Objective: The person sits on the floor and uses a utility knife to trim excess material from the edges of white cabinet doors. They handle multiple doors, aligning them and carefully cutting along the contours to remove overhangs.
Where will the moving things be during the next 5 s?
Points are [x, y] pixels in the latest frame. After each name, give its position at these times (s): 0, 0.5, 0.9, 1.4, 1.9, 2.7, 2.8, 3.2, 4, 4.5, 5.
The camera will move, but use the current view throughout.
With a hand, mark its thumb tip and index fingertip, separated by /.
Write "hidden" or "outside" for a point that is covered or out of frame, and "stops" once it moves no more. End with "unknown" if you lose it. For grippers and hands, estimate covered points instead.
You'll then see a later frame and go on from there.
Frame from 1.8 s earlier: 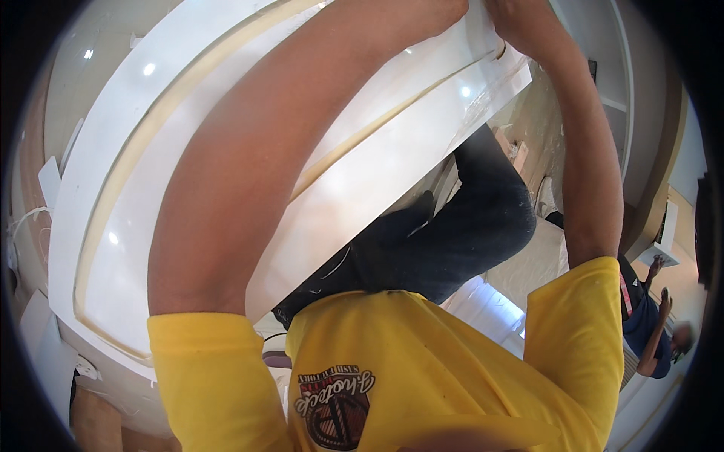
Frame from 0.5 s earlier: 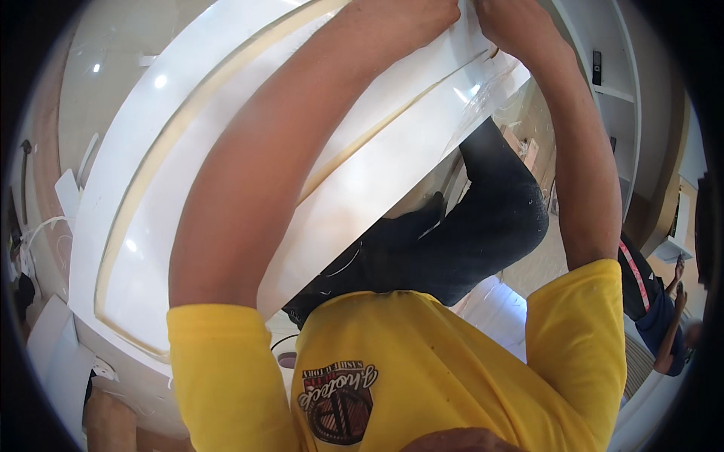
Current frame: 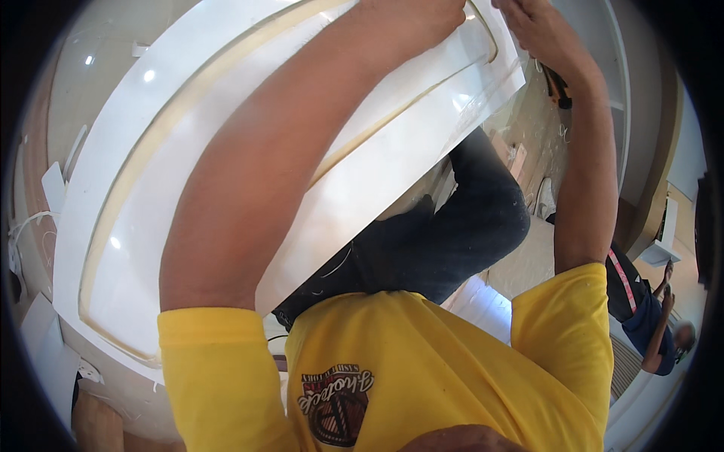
yellow and black utility knife: [551, 75] [541, 81] [535, 69] [527, 55] [537, 48] [528, 80] [532, 81] [530, 75] [544, 56] [547, 98] [523, 69]
left hand: [449, 5]/outside [445, 1]/outside [442, 3]/outside [443, 2]/outside [452, 9]/outside outside outside outside [464, 10]/outside [455, 11]/outside [452, 4]/outside
right hand: [500, 3]/[501, 11] [489, 5]/[494, 16] [491, 10]/[492, 16] [492, 10]/[489, 12] [491, 14]/[493, 21] [488, 0]/[491, 10] [484, 1]/[487, 11] [482, 7]/[485, 13] [509, 25]/[508, 35] [509, 9]/[503, 7] outside

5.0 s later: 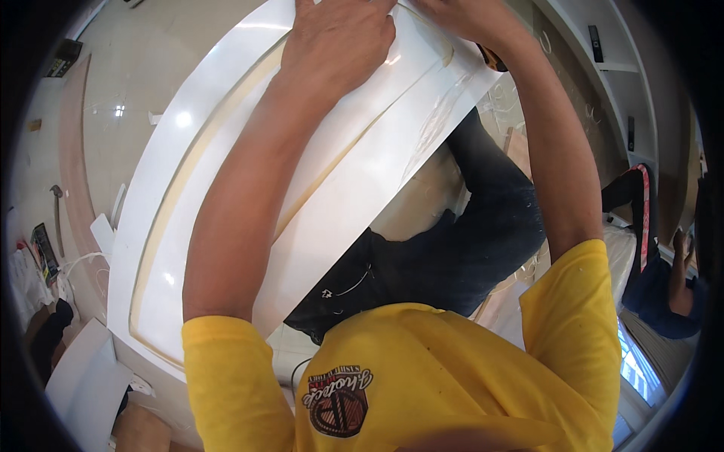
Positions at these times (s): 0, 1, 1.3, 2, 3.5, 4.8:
yellow and black utility knife: [486, 54] [433, 15] [427, 14] [415, 5] [507, 79] [505, 42]
right hand: outside [430, 18]/[432, 21] [426, 17]/[428, 18] [435, 20]/[431, 15] [433, 7]/[437, 9] [445, 12]/[454, 21]

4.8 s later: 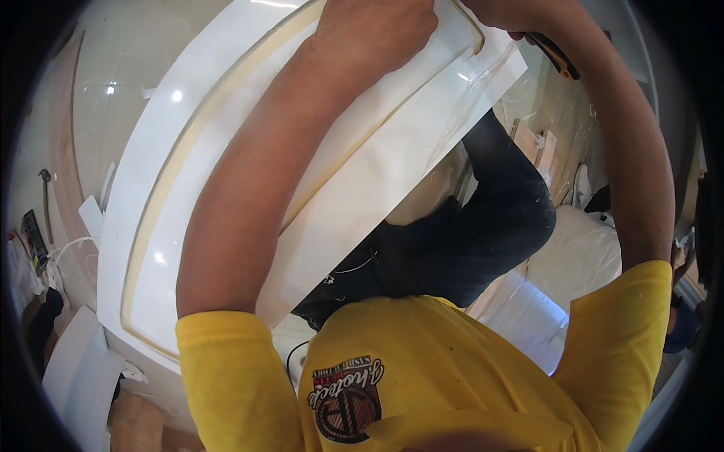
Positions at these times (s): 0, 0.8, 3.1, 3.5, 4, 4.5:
yellow and black utility knife: [543, 45] [526, 75] [553, 67] [541, 70] [544, 68] [539, 76]
right hand: [487, 4]/[491, 14] outside/[475, 3] outside/[485, 2] [469, 4]/[476, 13] [477, 8]/[483, 14] [467, 5]/[475, 13]

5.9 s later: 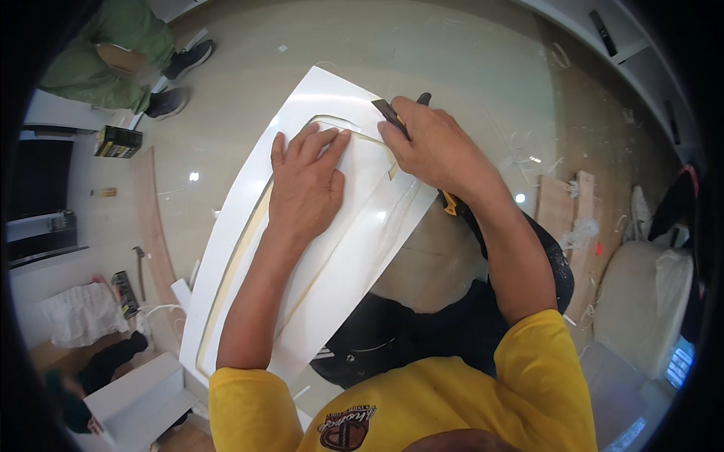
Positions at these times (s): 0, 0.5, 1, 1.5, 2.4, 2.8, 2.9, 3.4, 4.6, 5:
yellow and black utility knife: [445, 194] [439, 192] [469, 180] [388, 113] [474, 147] [483, 163] [480, 159] [478, 175] [481, 169] [485, 190]
left hand: [335, 169]/[341, 138] [345, 157]/[342, 129] [356, 150]/[355, 124] [353, 148]/[358, 120] [356, 148]/[358, 136] [354, 148]/[356, 136] [353, 148]/[355, 136] [352, 149]/[355, 139] [357, 148]/[361, 135] [355, 148]/[361, 137]
right hand: [391, 127]/[404, 133] [387, 122]/[396, 134] [391, 121]/[405, 119] [397, 120]/[405, 112] [404, 126]/[418, 125] [399, 124]/[412, 120] [396, 122]/[410, 118] [389, 129]/[409, 127] [398, 128]/[415, 124] [408, 131]/[425, 128]

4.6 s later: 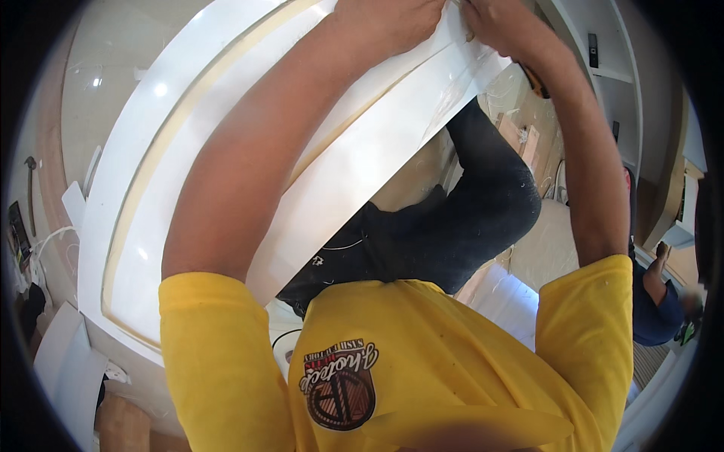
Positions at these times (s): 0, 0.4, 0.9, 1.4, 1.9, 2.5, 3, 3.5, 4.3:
yellow and black utility knife: [529, 75] [529, 92] [531, 88] [534, 81] [533, 94] [537, 94] [539, 85] [545, 85] [557, 89]
right hand: [470, 8]/[477, 15] [483, 14]/[488, 22] [474, 11]/[483, 18] [478, 14]/[483, 18] [484, 17]/[489, 25] [479, 14]/[488, 23] [479, 11]/[488, 20] [478, 14]/[488, 20] [504, 14]/[515, 33]

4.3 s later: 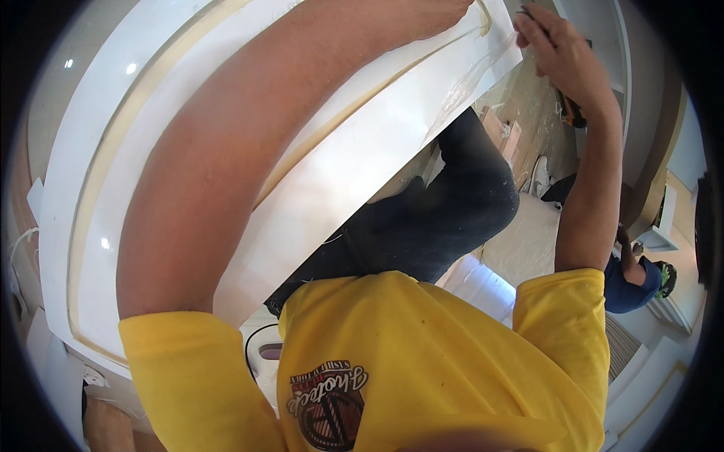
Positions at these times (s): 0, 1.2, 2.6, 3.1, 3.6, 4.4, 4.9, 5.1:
yellow and black utility knife: [567, 104] [551, 98] [553, 108] [495, 10] [552, 104] [552, 114] stops
right hand: [526, 19]/[531, 39] [497, 19]/[506, 28] [509, 21]/[516, 32] [502, 22]/[512, 32] [500, 19]/[507, 28] [505, 26]/[513, 36] stops

